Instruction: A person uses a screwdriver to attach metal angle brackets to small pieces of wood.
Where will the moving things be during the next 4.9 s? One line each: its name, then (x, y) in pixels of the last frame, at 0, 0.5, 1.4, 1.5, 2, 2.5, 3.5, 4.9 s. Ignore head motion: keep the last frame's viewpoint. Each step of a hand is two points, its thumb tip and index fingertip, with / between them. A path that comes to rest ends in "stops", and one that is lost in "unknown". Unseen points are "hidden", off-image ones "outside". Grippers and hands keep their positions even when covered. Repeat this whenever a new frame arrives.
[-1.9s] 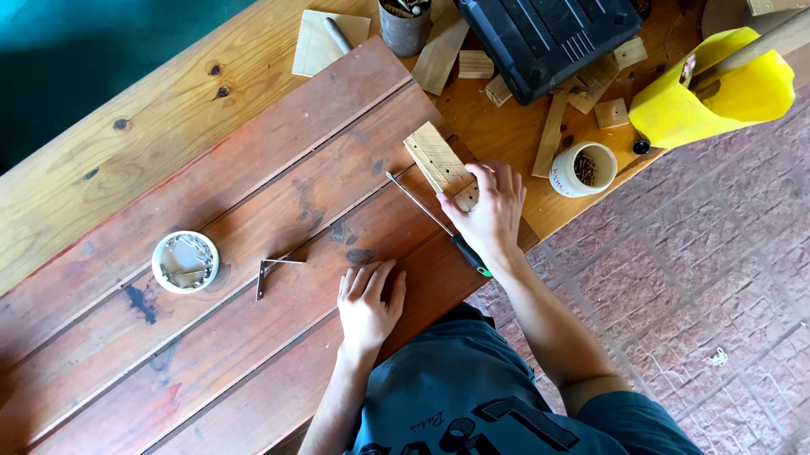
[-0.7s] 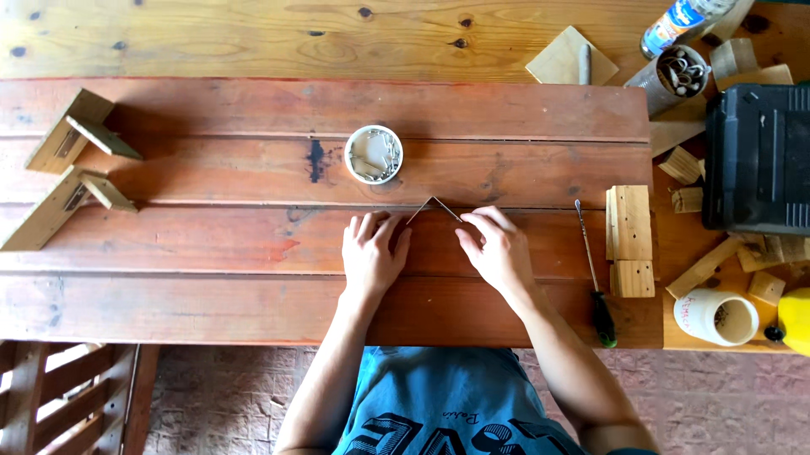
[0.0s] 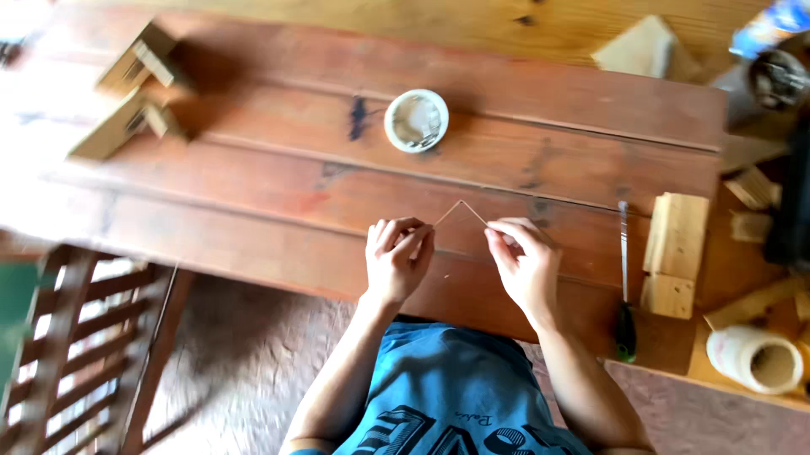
metal angle bracket: (461, 202) (366, 246) (49, 331) (35, 322) outside outside (2, 35) (3, 35)
left hand: (429, 232)/(431, 229) (332, 286)/(332, 285) (31, 379)/(23, 379) (20, 368)/(13, 369) outside outside outside outside
right hand: (490, 231)/(488, 228) (401, 266)/(398, 259) (68, 337)/(66, 329) (51, 325)/(49, 318) outside outside (10, 33)/(10, 32) outside

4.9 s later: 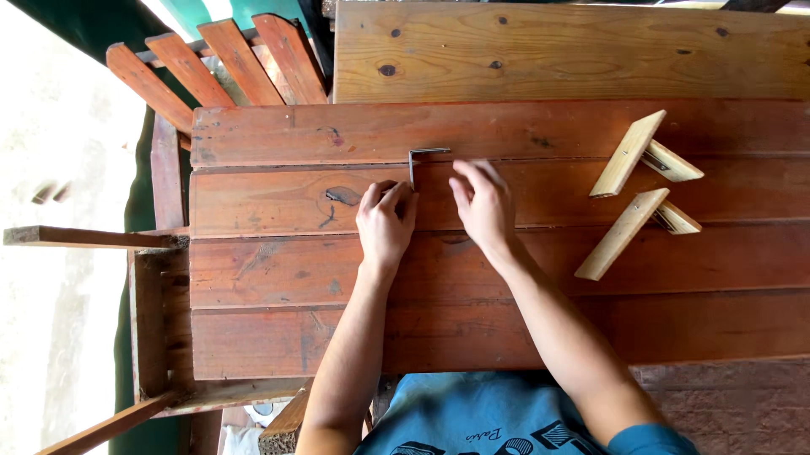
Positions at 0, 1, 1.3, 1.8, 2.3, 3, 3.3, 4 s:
T-shaped wooden assembly with bracket: (634, 224) (634, 224) (634, 224) (634, 224) (657, 211) (667, 217) (697, 259) outside
left hand: (413, 191)/(405, 181) (529, 327)/(529, 328) (559, 315)/(557, 317) (661, 286)/(657, 269) (688, 253)/(674, 207) (684, 226)/(676, 205) (725, 248)/(709, 219) outside
right hand: (454, 179)/(453, 167) (585, 331)/(583, 330) (672, 322)/(671, 320) (729, 280)/(737, 262) (678, 231)/(702, 201) (708, 224)/(717, 213) (754, 239)/(770, 229) outside

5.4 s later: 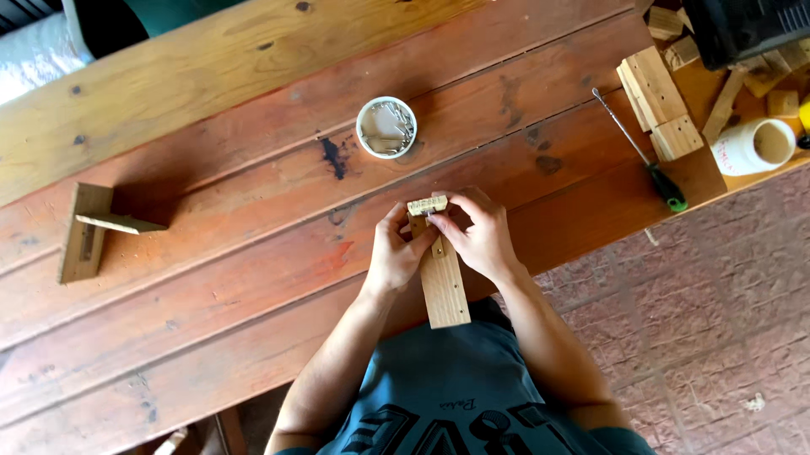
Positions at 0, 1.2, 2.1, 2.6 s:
T-shaped wooden assembly with bracket: (439, 257) (513, 215) (540, 206) (593, 190)
left hand: (439, 225)/(429, 208) (503, 190)/(492, 166) (535, 179)/(522, 166) (588, 166)/(574, 153)
right hand: (429, 213)/(438, 200) (500, 171)/(499, 147) (586, 164)/(588, 152) (669, 175)/(686, 163)

